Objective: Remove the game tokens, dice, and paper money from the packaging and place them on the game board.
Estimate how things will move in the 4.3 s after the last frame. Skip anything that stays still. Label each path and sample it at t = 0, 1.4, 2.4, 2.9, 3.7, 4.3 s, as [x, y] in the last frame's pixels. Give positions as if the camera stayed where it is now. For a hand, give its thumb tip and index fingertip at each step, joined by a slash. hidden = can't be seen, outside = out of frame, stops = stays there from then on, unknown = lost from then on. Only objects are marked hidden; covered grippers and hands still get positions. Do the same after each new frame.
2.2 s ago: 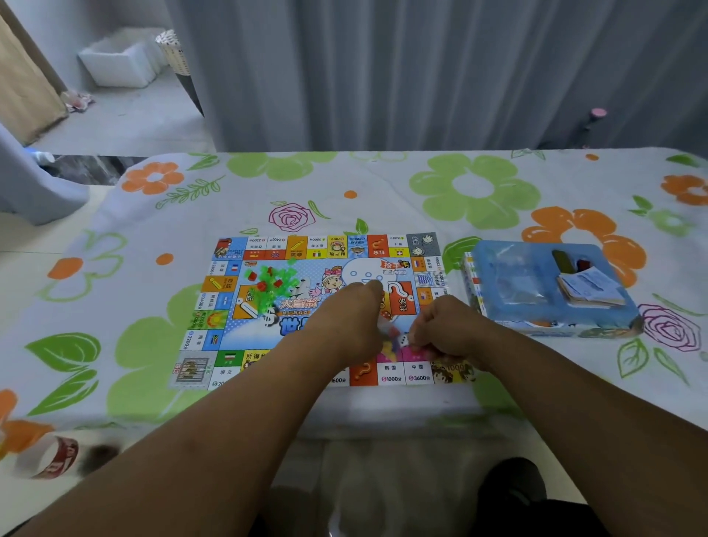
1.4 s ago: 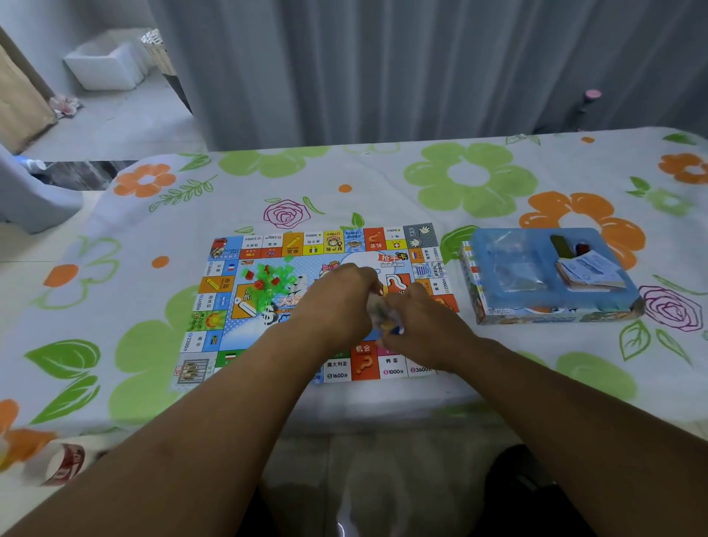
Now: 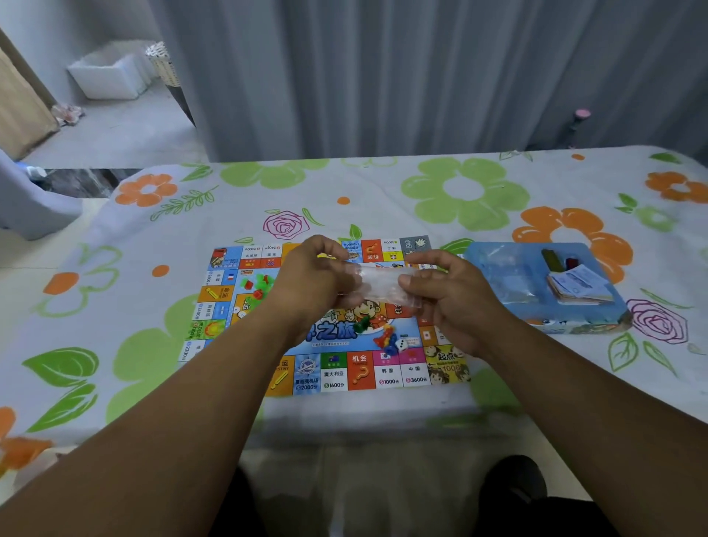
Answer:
small clear plastic bag: [383, 285] [493, 292] [521, 277] [521, 277] [502, 269] [502, 269]
stack of pale blue paper money: [580, 285] [580, 285] [569, 285] [564, 286] [566, 289] [571, 282]
left hand: [351, 284]/[349, 265] [473, 262]/[474, 243] [498, 280]/[508, 270] [504, 289]/[510, 273] [562, 292]/[559, 276] [563, 292]/[560, 278]
right hand: [399, 282]/[404, 262] [489, 261]/[486, 264] [561, 254]/[545, 252] [581, 261]/[598, 269] [576, 277]/[607, 276] [589, 274]/[596, 277]

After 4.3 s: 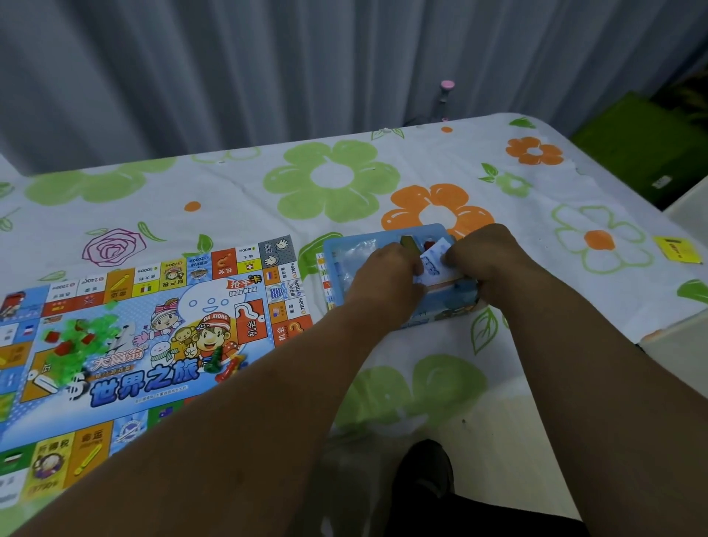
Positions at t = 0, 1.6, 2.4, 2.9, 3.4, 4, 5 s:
stack of pale blue paper money: [437, 265] [211, 300] [83, 387] [99, 382] [95, 385] [101, 380] [101, 380]
left hand: [420, 282]/[417, 266] [241, 303]/[221, 298] unknown
right hand: [447, 256]/[456, 257] [226, 294]/[227, 278] [121, 358]/[106, 351] [128, 349]/[118, 353] [123, 346]/[129, 342] [218, 291]/[220, 299] [433, 252]/[452, 248]

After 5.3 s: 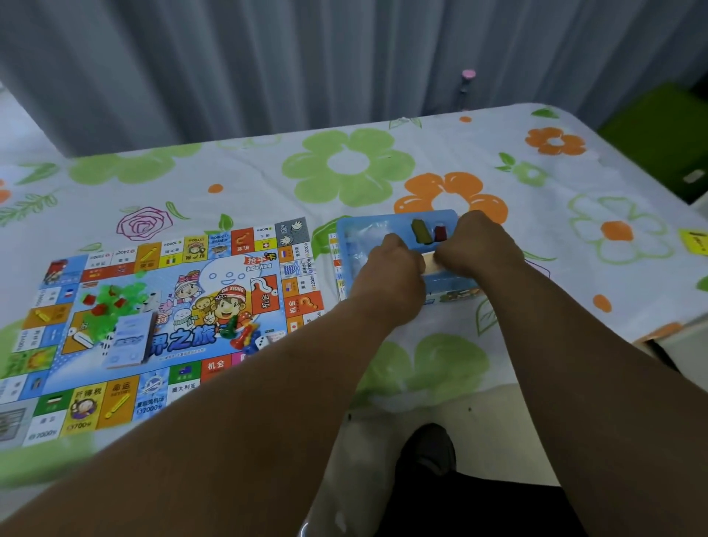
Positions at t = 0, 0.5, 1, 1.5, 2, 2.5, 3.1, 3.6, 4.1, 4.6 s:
right hand: [443, 248]/[456, 235] [443, 242]/[451, 240] [436, 235]/[447, 244] [429, 248]/[441, 246] [424, 253]/[435, 251] [425, 249]/[433, 252] [417, 251]/[429, 254] [426, 241]/[440, 244] [432, 258]/[444, 247] [425, 254]/[438, 252]

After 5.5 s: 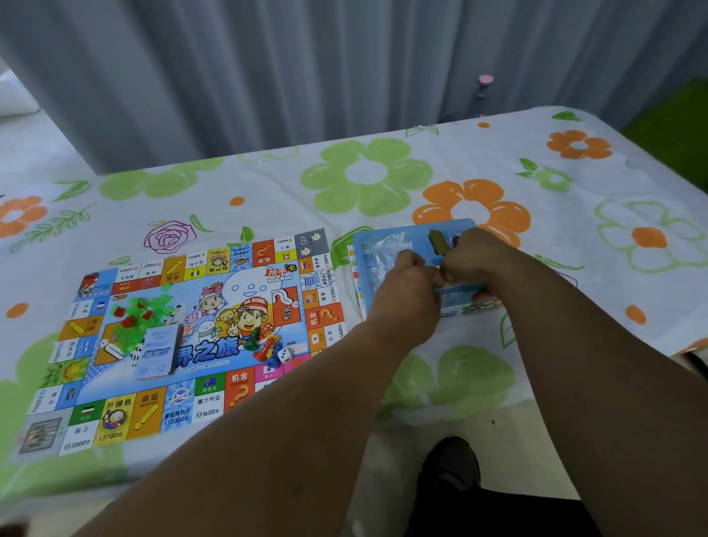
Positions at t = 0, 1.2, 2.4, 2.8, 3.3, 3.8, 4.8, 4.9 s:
stack of cream-backed cards: [444, 280] [446, 238] [249, 286] [169, 313] [92, 349] [38, 375] [71, 400] [68, 402]
left hand: [435, 292]/[440, 280] [414, 256]/[415, 257] [230, 271]/[256, 276] [143, 311]/[166, 314] [77, 354]/[87, 352] [25, 389]/[53, 373] [76, 394]/[54, 387] [76, 396]/[52, 388]
right hand: [447, 270]/[455, 264] [439, 235]/[440, 229] [250, 285]/[256, 279] [172, 292]/[186, 293] [107, 334]/[122, 341] [33, 371]/[54, 366] [62, 392]/[75, 388] [67, 386]/[65, 389]

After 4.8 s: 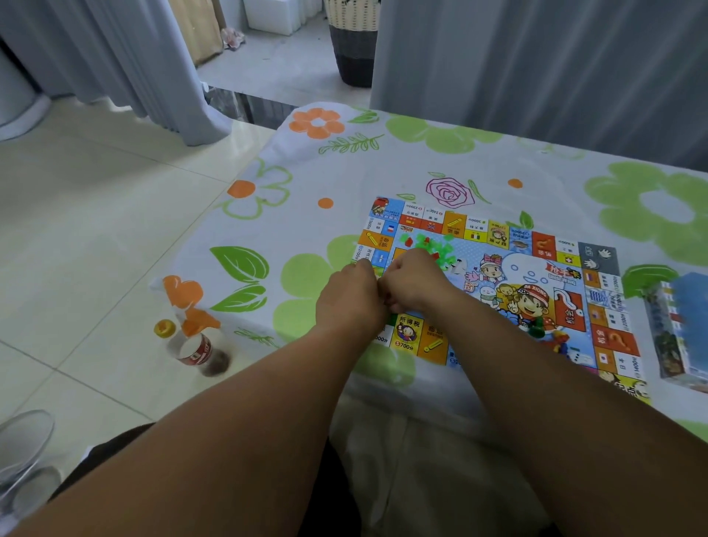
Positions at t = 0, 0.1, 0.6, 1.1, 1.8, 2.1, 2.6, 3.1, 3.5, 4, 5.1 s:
stack of cream-backed cards: [385, 299] [385, 300] [385, 296] [379, 294] [371, 293] stops
left hand: [383, 295]/[369, 281] [382, 296]/[370, 282] [393, 297]/[367, 276] [415, 278]/[394, 252] outside/[707, 287] outside outside/[706, 313] outside outside outside outside
right hand: [377, 289]/[382, 290] [381, 286]/[384, 288] [386, 282]/[388, 284] [443, 260]/[444, 266] outside outside outside outside outside outside outside

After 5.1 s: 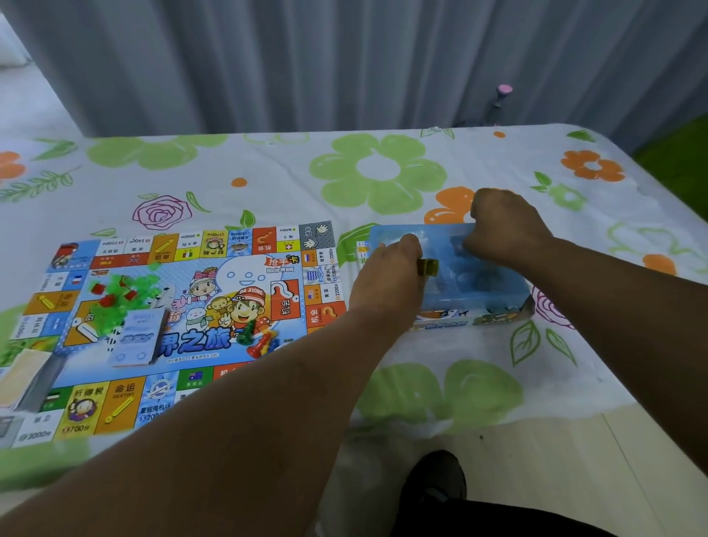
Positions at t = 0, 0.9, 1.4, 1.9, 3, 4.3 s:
stack of olive-yellow chips: [427, 267] [294, 294] [301, 306] [285, 298] [285, 298] hidden
blue plastic tray: [448, 270] [448, 270] [448, 270] [448, 270] [486, 267] [574, 265]
left hand: [416, 268]/[415, 257] [284, 286]/[287, 285] [296, 297]/[292, 264] [373, 266]/[367, 246] [447, 268]/[421, 249] [498, 252]/[490, 255]
right hand: [464, 242]/[478, 219] [308, 277]/[303, 278] [313, 270]/[313, 271] [440, 240]/[443, 243] [491, 270]/[511, 263] [565, 261]/[611, 245]

